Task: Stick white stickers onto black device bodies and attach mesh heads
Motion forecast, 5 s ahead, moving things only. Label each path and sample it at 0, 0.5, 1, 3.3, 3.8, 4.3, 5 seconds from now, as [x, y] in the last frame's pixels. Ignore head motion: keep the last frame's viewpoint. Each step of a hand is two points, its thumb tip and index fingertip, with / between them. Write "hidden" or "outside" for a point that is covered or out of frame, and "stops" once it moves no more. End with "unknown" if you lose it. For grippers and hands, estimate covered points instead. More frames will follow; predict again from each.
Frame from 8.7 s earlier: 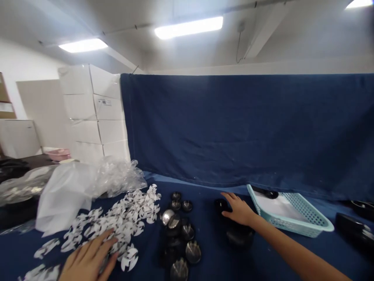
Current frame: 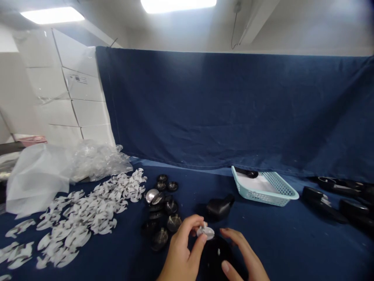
black device body: [220, 261] [219, 263] hidden [217, 270] [219, 270] [219, 279] outside
white round sticker piece: [206, 233] [209, 240] [208, 238] [221, 255] [225, 249] [221, 257] [218, 261]
left hand: [202, 235]/[203, 221] [205, 242]/[205, 224] [207, 238]/[205, 223] [217, 263]/[216, 237] [211, 243]/[215, 232] [210, 241]/[219, 239] [211, 248]/[219, 261]
right hand: [225, 261]/[223, 234] [219, 280]/[218, 239] unknown

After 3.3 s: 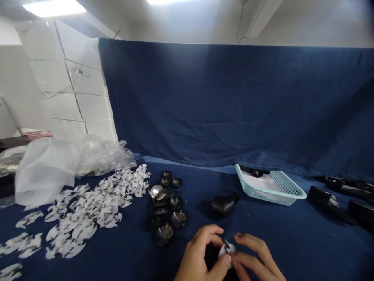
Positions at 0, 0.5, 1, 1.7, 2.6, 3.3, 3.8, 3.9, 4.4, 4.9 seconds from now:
black device body: [222, 267] [225, 267] [224, 276] outside [224, 275] [227, 270] [225, 271] stops
white round sticker piece: [227, 252] [231, 246] [227, 254] [224, 258] [230, 258] [231, 259] [228, 259] [229, 259] [226, 258] [226, 256]
left hand: [222, 260]/[222, 234] [216, 240]/[220, 229] [215, 238]/[224, 236] [217, 245]/[225, 258] [222, 255]/[228, 261] outside/[234, 255] outside/[231, 255] outside/[232, 256] outside/[233, 256] outside/[231, 238]

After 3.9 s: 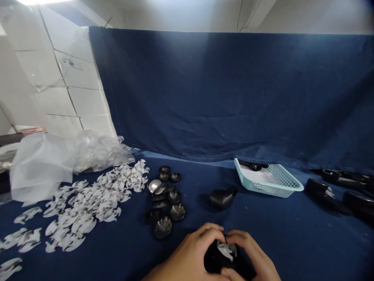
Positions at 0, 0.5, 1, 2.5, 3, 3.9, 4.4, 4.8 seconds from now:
left hand: outside/[229, 247] outside/[230, 247] outside/[229, 230] outside/[224, 232] outside/[226, 232] outside/[226, 233] outside/[225, 230] outside/[228, 233]
right hand: [223, 271]/[227, 245] [225, 269]/[230, 253] [221, 270]/[219, 248] [225, 271]/[230, 247] [227, 271]/[231, 259] [227, 269]/[229, 257] [224, 266]/[227, 241] [227, 270]/[225, 255]

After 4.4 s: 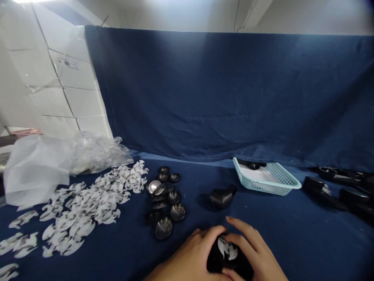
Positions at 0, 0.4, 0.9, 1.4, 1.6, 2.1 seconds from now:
right hand: [225, 265]/[228, 240] [228, 269]/[225, 254] [226, 263]/[225, 240] [230, 265]/[228, 255] [227, 260]/[222, 243] [229, 263]/[229, 256]

